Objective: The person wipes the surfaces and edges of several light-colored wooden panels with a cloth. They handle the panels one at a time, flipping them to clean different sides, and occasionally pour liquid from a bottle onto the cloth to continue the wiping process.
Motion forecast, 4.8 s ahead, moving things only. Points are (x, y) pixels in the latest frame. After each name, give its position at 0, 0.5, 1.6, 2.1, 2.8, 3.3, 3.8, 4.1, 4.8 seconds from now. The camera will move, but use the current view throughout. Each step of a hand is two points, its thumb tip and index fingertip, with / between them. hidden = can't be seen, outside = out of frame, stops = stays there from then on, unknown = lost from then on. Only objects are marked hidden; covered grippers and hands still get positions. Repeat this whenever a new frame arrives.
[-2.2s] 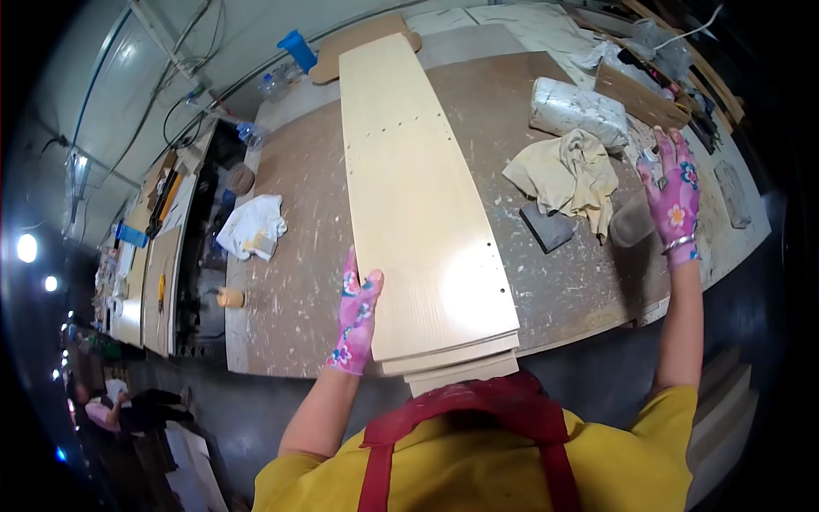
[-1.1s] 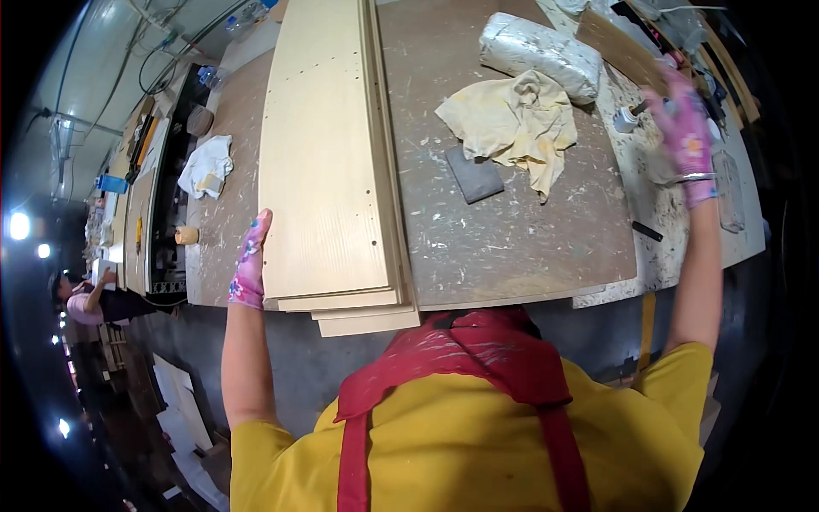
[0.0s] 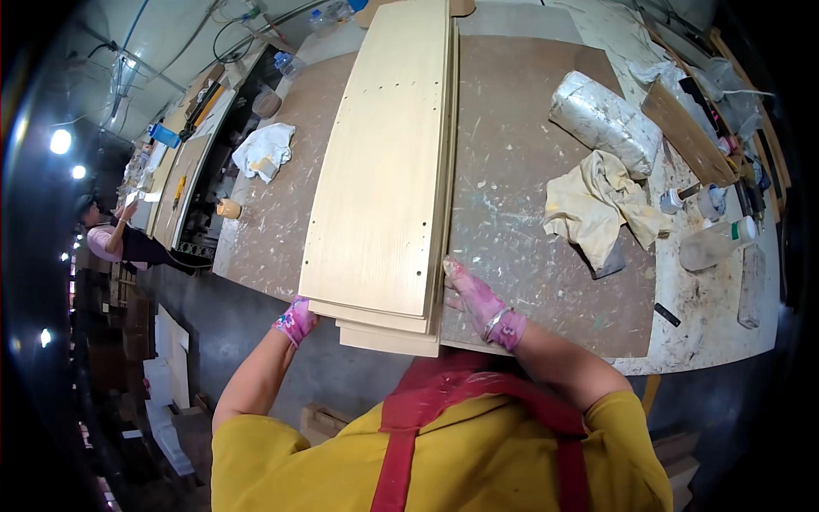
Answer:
stack of light wooden panels: (384, 147) (476, 145) (516, 121) (483, 103) (504, 137) (502, 151) (483, 180) (504, 214) (483, 264)
left hand: (323, 286)/(327, 277) (451, 292)/(472, 291) (375, 83)/(372, 75) (401, 58)/(401, 54) (391, 58)/(396, 59) (371, 75)/(375, 78) (348, 130)/(353, 130) (299, 80)/(313, 87) unknown
right hand: (448, 268)/(445, 261) (592, 213)/(573, 213) (683, 300)/(690, 293) (645, 272)/(666, 271) (620, 353)/(613, 344) (617, 353)/(609, 347) (644, 335)/(636, 334) (650, 332)/(643, 334) (644, 360)/(635, 364)

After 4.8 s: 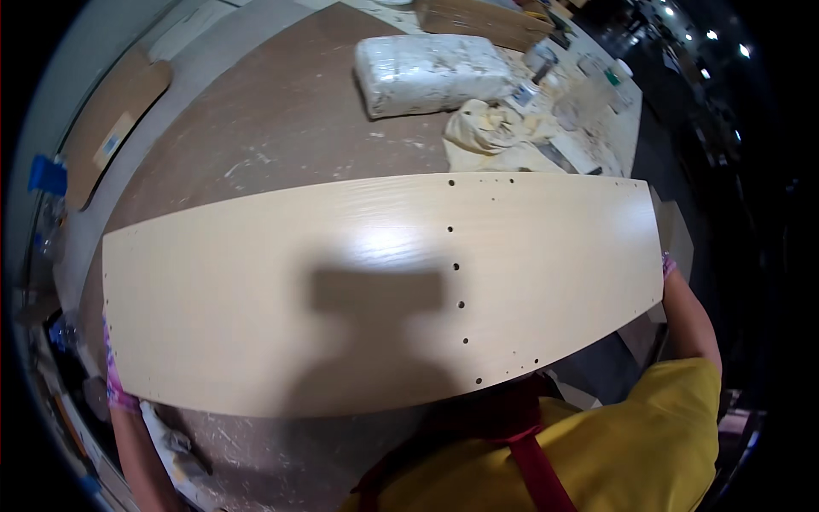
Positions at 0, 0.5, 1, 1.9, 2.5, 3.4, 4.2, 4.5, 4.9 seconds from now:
stack of light wooden panels: (403, 292) (403, 293) (412, 345) (401, 345) (389, 344) stops
cream wiping cloth: (496, 134) (496, 134) (496, 134) (496, 134) (470, 132) (511, 149) (493, 165) stops
yellow and gray sanding sponge: (187, 472) (187, 472) (187, 472) (187, 472) (187, 472) (187, 472) (183, 460) (186, 450) (186, 450)
right hand: (617, 220)/(609, 226) (617, 224)/(609, 230) (602, 193)/(597, 196) (591, 117)/(585, 114) (490, 127)/(472, 117) (435, 99)/(414, 61) (202, 453)/(171, 442) (164, 440)/(147, 424) (186, 425)/(181, 404)

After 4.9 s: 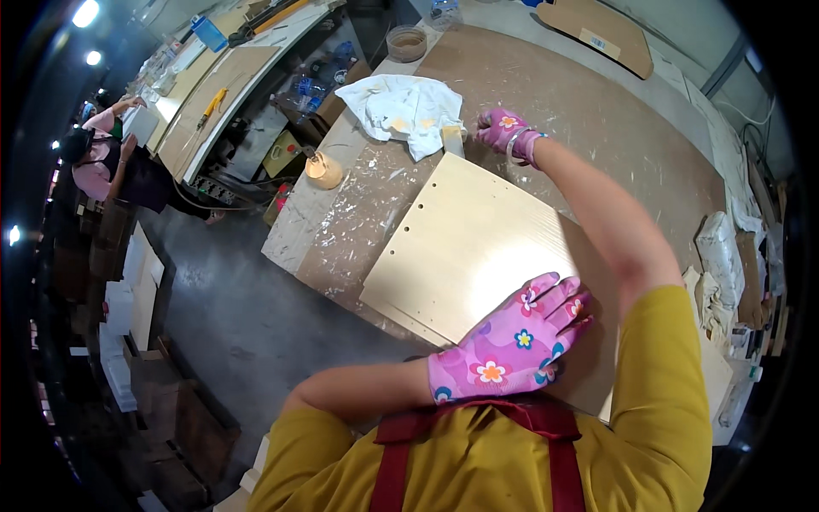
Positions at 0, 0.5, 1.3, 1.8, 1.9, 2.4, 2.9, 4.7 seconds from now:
cream wiping cloth: (714, 305) (714, 305) (714, 305) (714, 305) (714, 305) (714, 305) (714, 305) (695, 304)
yellow and gray sanding sponge: (453, 138) (471, 125) (703, 332) (703, 337) (709, 332) (703, 328) (681, 314) (437, 119)
left hand: (559, 359)/(585, 324) (523, 298)/(557, 280) (612, 308)/(639, 268) (613, 313)/(633, 269) (615, 313)/(633, 268) (602, 332)/(633, 323) (602, 336)/(625, 327) (543, 356)/(575, 316)
right hand: (470, 138)/(479, 134) (461, 147)/(467, 147) (696, 344)/(705, 319) (703, 344)/(709, 324) (702, 343)/(706, 322) (703, 336)/(707, 316) (685, 333)/(691, 313) (706, 297)/(715, 288)

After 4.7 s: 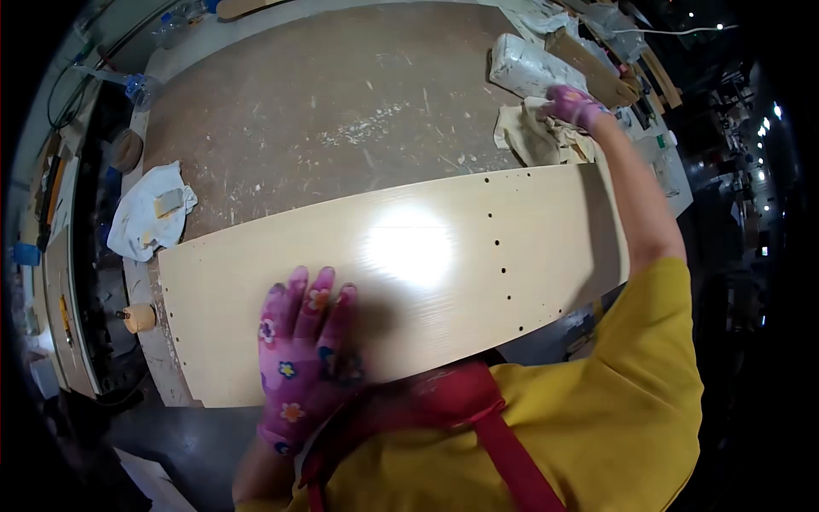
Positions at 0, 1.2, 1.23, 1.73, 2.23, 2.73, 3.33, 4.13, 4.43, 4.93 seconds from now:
cream wiping cloth: (540, 132) (432, 169) (475, 162) (513, 132) (534, 163) (327, 199) (413, 154) (606, 146) (659, 182) (676, 216)
left hand: (355, 347)/(347, 292) (440, 330)/(451, 264) (439, 330)/(450, 264) (433, 325)/(438, 260) (455, 325)/(443, 256) (465, 320)/(461, 248) (453, 308)/(433, 243) (408, 176)/(377, 188) (409, 173)/(386, 176) (415, 172)/(392, 173)
right hand: (543, 119)/(550, 103) (460, 164)/(445, 148) (499, 156)/(482, 145) (531, 119)/(536, 116) (547, 168)/(544, 152) (340, 193)/(330, 169) (437, 136)/(429, 106) (593, 158)/(594, 148) (655, 168)/(655, 162) (686, 194)/(689, 188)

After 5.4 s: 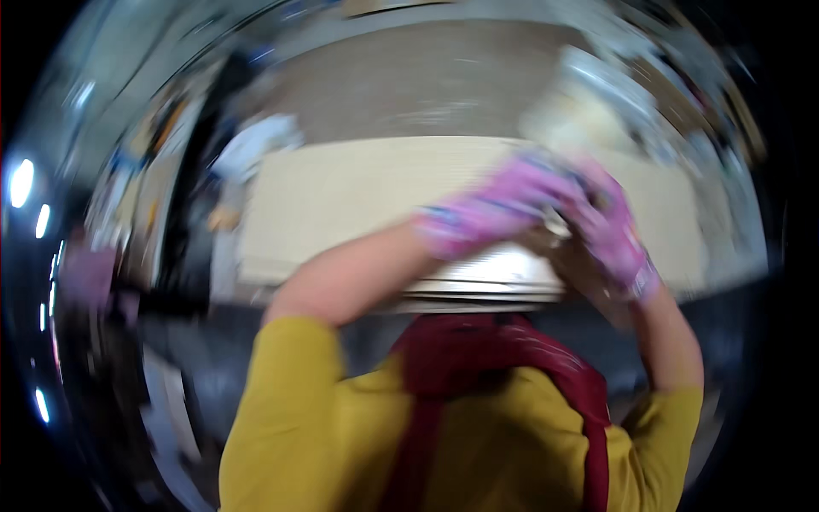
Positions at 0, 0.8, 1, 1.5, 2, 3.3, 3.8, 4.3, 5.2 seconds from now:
cream wiping cloth: (569, 134) (216, 260) (351, 251) (372, 208) (265, 174) (636, 345) (527, 325) (540, 310) (566, 299)
left hand: (560, 226)/(578, 201) (218, 251)/(213, 242) (354, 242)/(325, 213) (384, 208)/(360, 187) (268, 165)/(264, 162) (478, 141)/(477, 129) (469, 155)/(452, 157) (398, 259)/(412, 250) (385, 290)/(405, 284)
right hand: (558, 198)/(556, 167) (620, 191)/(624, 161) (620, 191)/(623, 162) (623, 192)/(625, 164) (630, 202)/(634, 172) (648, 342)/(638, 331) (531, 313)/(528, 310) (552, 290)/(543, 293) (572, 301)/(569, 285)

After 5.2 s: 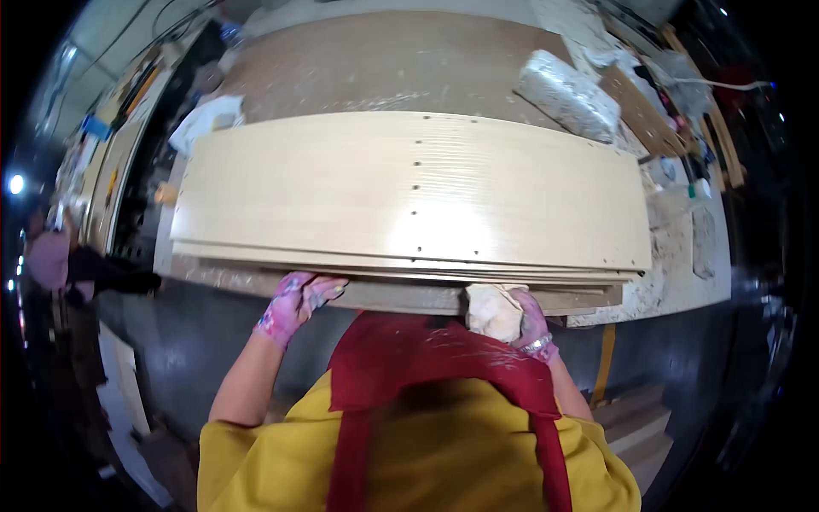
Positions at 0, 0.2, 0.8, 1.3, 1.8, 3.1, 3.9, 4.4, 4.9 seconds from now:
stack of light wooden panels: (416, 195) (417, 170) (434, 148) (453, 128) (453, 128) (431, 154) (431, 105) stops
cream wiping cloth: (494, 311) (506, 285) (509, 281) (649, 155) (620, 128) (504, 278) (516, 202) (534, 89) (579, 110)
white plastic-wrapped block: (568, 96) (568, 96) (568, 96) (568, 96) (560, 83) (470, 28) stops
left hand: (309, 269)/(332, 266) (327, 249)/(346, 252) (325, 214)/(345, 217) (368, 223)/(384, 233) (351, 239)/(362, 239) (295, 210)/(317, 215) (323, 172)/(342, 182) (386, 18)/(383, 3) (410, 41)/(391, 52)
right hand: (500, 314)/(499, 297) (511, 283)/(511, 269) (520, 260)/(506, 258) (644, 149)/(645, 140) (609, 125)/(611, 108) (521, 249)/(513, 247) (529, 177)/(522, 179) (530, 98)/(542, 82) (570, 113)/(590, 102)

